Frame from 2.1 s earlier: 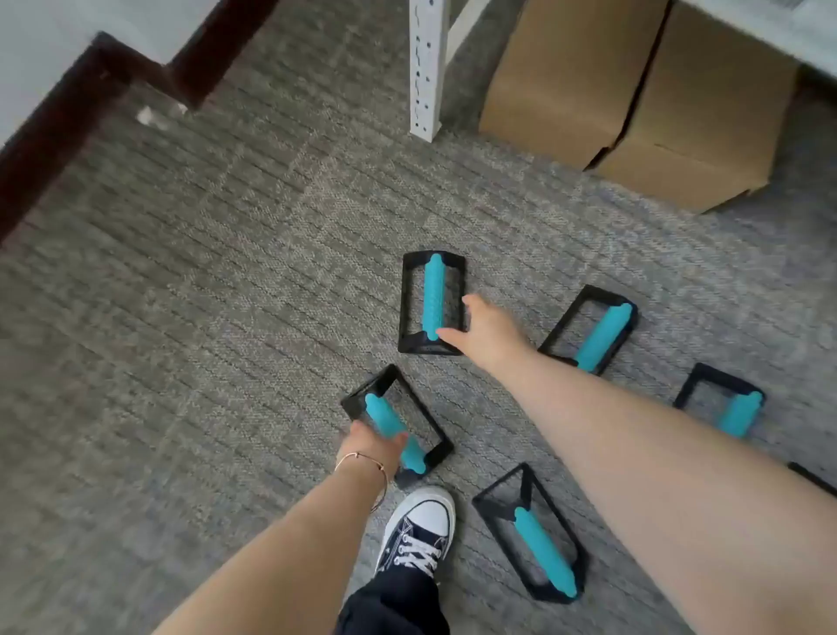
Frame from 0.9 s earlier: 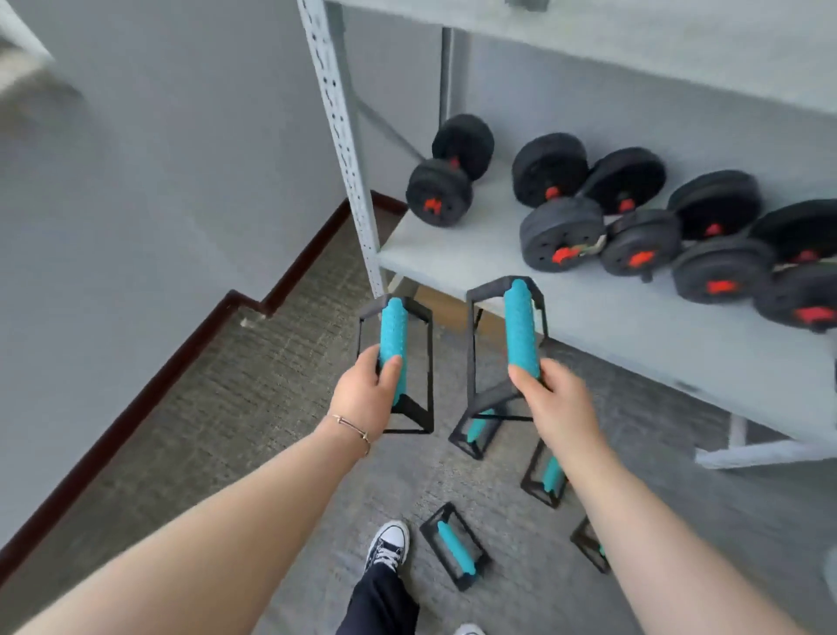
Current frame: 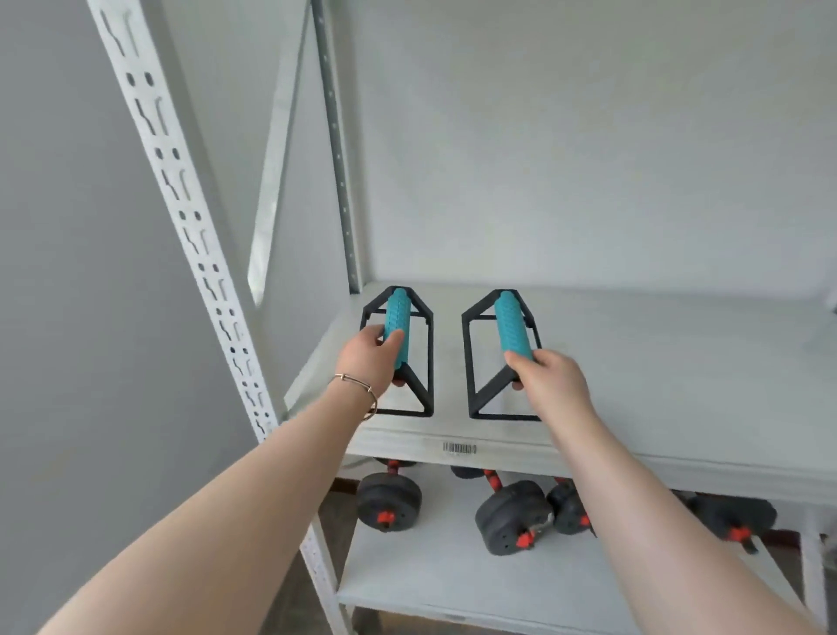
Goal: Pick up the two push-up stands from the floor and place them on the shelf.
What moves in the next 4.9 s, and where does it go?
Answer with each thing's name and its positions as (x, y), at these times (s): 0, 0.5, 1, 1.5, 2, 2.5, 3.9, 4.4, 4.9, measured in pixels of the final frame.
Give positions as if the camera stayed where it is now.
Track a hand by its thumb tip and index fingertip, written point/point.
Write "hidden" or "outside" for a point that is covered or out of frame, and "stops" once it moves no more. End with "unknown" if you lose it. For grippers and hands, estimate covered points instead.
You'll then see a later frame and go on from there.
black push-up stand with teal grip: (398, 348) (373, 350) stops
black push-up stand with teal grip: (506, 351) (453, 356) stops
black push-up stand with teal grip: outside outside outside outside outside outside outside outside (610, 388)
black push-up stand with teal grip: outside outside outside outside outside outside outside outside (724, 396)
left hand: (396, 329)/(398, 335) (368, 333)/(373, 346) (392, 353)/(375, 322) (550, 556)/(524, 494) outside outside outside outside (612, 386)/(596, 386)
right hand: (506, 354)/(508, 373) (452, 353)/(453, 368) (463, 366)/(491, 342) (634, 588)/(654, 528) outside outside outside outside (731, 403)/(734, 407)

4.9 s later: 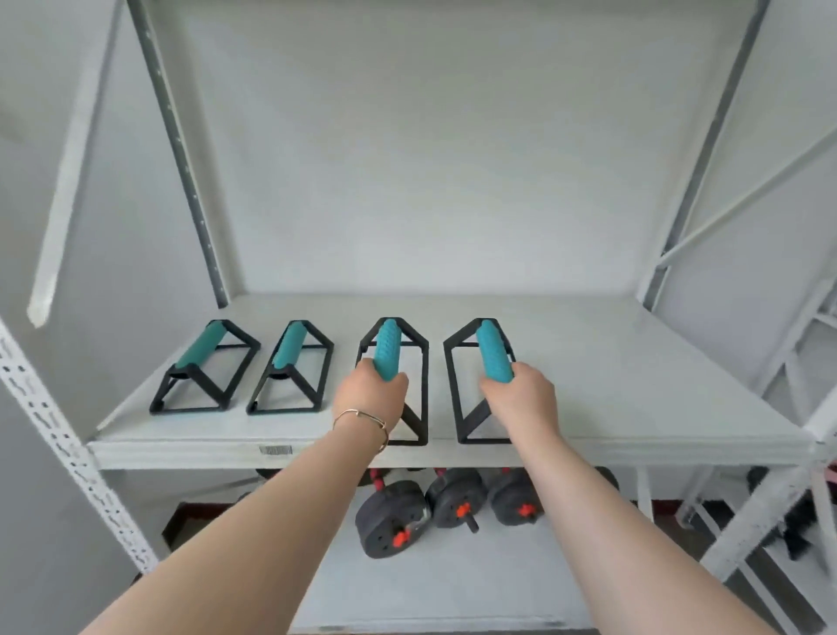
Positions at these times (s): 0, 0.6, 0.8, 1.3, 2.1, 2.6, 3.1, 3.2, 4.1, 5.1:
black push-up stand with teal grip: (391, 377) (379, 355) stops
black push-up stand with teal grip: (484, 377) (450, 356) (449, 356) (458, 356) stops
left hand: (395, 375)/(385, 377) (381, 352)/(377, 354) (382, 352)/(378, 353) (406, 413)/(383, 374) outside outside outside outside outside outside/(571, 609)
right hand: (490, 382)/(496, 386) (452, 356)/(456, 359) (450, 354)/(456, 357) (473, 419)/(500, 390) outside outside outside outside outside outside

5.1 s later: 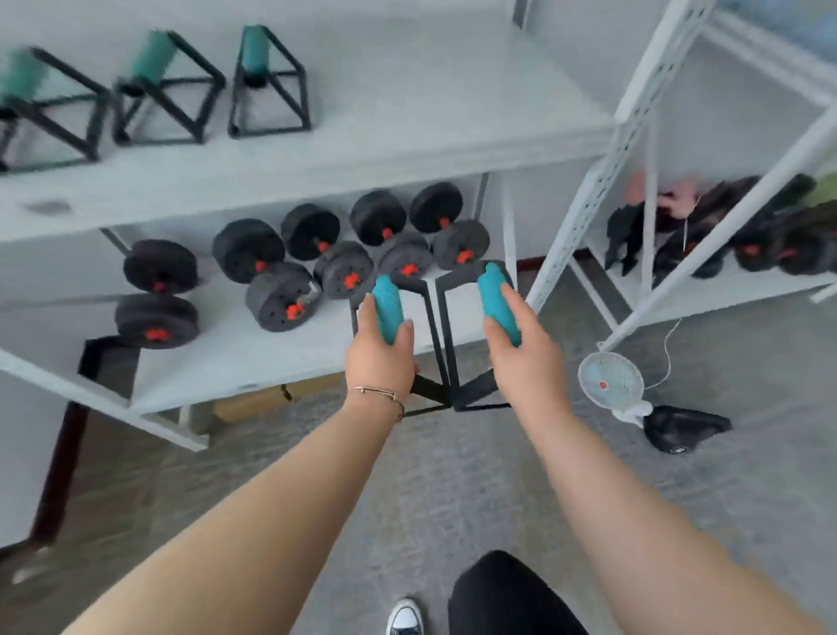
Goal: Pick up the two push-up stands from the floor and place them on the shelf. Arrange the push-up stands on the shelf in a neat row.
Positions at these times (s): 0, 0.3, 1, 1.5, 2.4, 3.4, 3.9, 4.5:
black push-up stand with teal grip: (39, 107) (39, 107) (39, 107) (39, 107) (39, 107) (44, 109) (43, 13) (104, 30)
black push-up stand with teal grip: (396, 343) (403, 212) (423, 62) (409, 84) (420, 85) stops
black push-up stand with teal grip: (484, 334) (503, 208) (487, 59) (472, 80) (491, 67) stops
left hand: (404, 315)/(373, 286) (412, 188)/(376, 144) (427, 23)/(397, 15) (418, 43)/(391, 39) (228, 10)/outside outside outside outside
right hand: (491, 314)/(503, 276) (514, 183)/(532, 136) (502, 12)/(498, 17) (482, 32)/(482, 44) (307, 1)/outside outside/(40, 40) (22, 5)/outside (72, 13)/(94, 21)

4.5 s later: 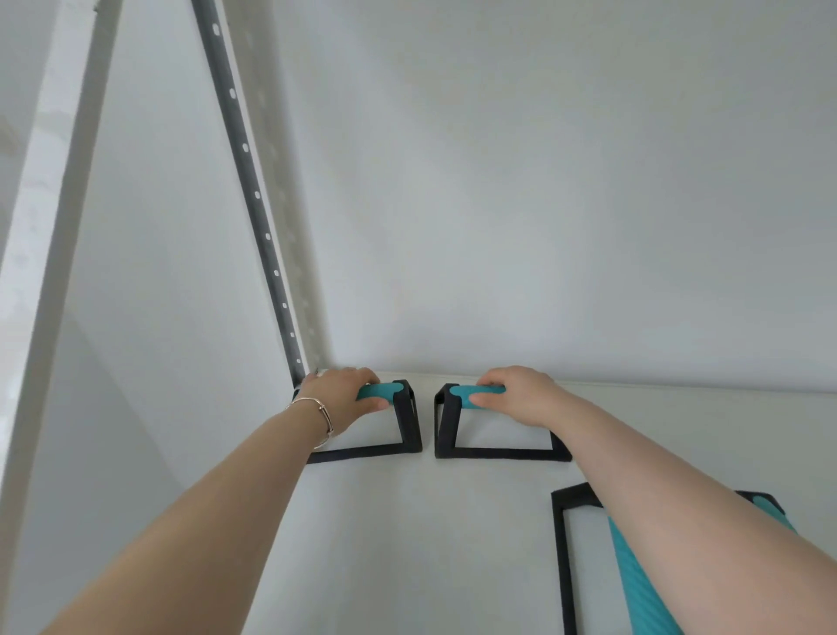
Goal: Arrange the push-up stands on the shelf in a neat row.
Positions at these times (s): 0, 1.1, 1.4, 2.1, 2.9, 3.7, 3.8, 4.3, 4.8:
black push-up stand with teal grip: (356, 416) (371, 390) stops
black push-up stand with teal grip: (502, 419) (501, 399) (501, 396) stops
black push-up stand with teal grip: (625, 570) (625, 570) (625, 570) (625, 570) (625, 570) (625, 570) (625, 570) (635, 596) (514, 567)
black push-up stand with teal grip: (769, 513) (769, 513) (769, 513) (769, 513) (769, 513) (769, 513) (769, 513) (762, 596) (681, 547)
left hand: (384, 396)/(376, 385) (402, 371)/(399, 364) (401, 370)/(398, 365) (401, 369)/(399, 365) (402, 369)/(399, 365) (471, 394)/(434, 369) (516, 417)/(470, 399) (715, 570)/(610, 511) (552, 548)/(534, 491)
right hand: (471, 394)/(476, 389) (474, 372)/(476, 370) (475, 370)/(477, 365) (477, 368)/(478, 369) (478, 369)/(480, 371) (554, 385)/(584, 351) (600, 405)/(636, 368) (729, 560)/(804, 570) (676, 521)/(705, 520)

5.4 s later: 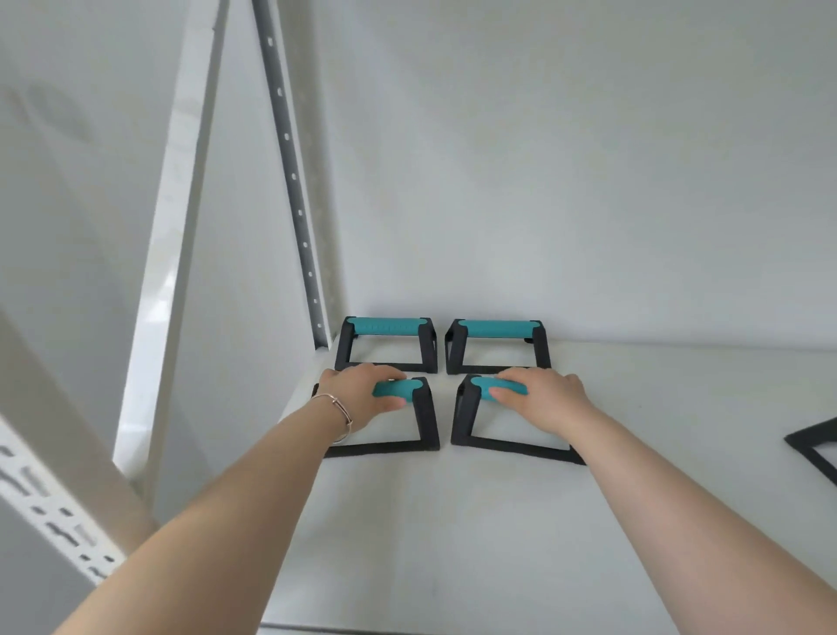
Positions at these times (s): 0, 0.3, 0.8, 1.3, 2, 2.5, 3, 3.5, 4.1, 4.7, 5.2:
black push-up stand with teal grip: (375, 412) (374, 407) (378, 399) (380, 395) (381, 395) (381, 393) stops
black push-up stand with teal grip: (519, 415) (517, 407) (510, 400) stops
left hand: (401, 393)/(403, 376) (405, 379)/(401, 371) (409, 371)/(404, 363) (410, 368)/(406, 362) (410, 367)/(407, 363) (411, 367)/(408, 361) (409, 365)/(407, 362) (408, 365)/(408, 361) (412, 365)/(410, 361) (605, 373)/(576, 329) outside
right hand: (495, 385)/(496, 377) (491, 377)/(492, 374) (486, 371)/(486, 366) (485, 371)/(487, 364) (486, 369)/(486, 367) (486, 370)/(487, 365) (486, 370)/(486, 365) (488, 368)/(485, 369) (485, 371)/(494, 356) (682, 374)/(710, 345) outside

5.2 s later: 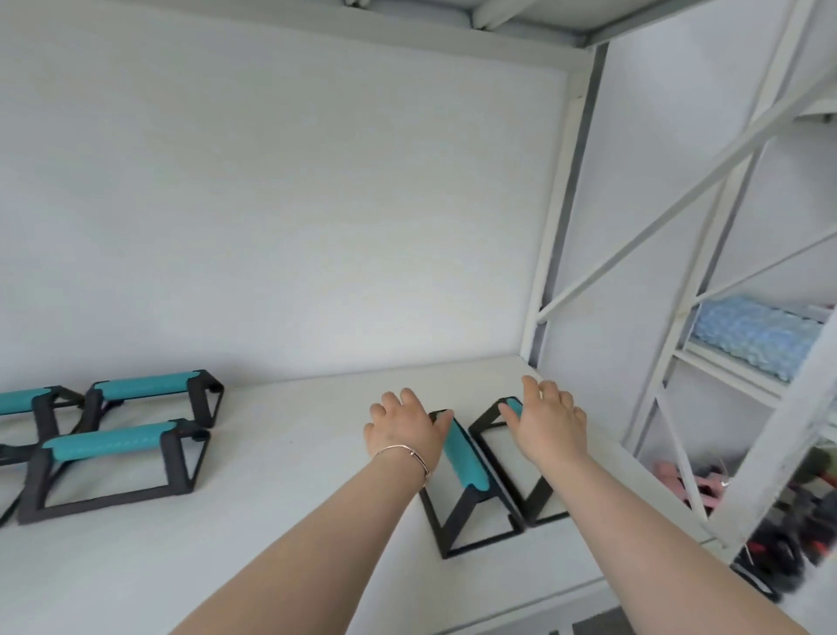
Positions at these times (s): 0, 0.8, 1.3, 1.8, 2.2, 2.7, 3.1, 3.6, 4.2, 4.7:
black push-up stand with teal grip: (464, 481) (359, 467) outside outside outside outside outside stops
black push-up stand with teal grip: (526, 458) (486, 450) (189, 553) outside outside outside outside (3, 573) (1, 574) (8, 570)
left hand: (446, 409)/(406, 404) (378, 443)/(357, 418) outside/(1, 544) outside outside outside outside outside outside outside
right hand: (504, 402)/(528, 381) (461, 426)/(478, 419) (187, 531)/(186, 516) outside/(3, 546) outside/(17, 541) outside/(32, 521) outside/(33, 520) outside/(36, 522) outside/(33, 519) outside/(44, 519)

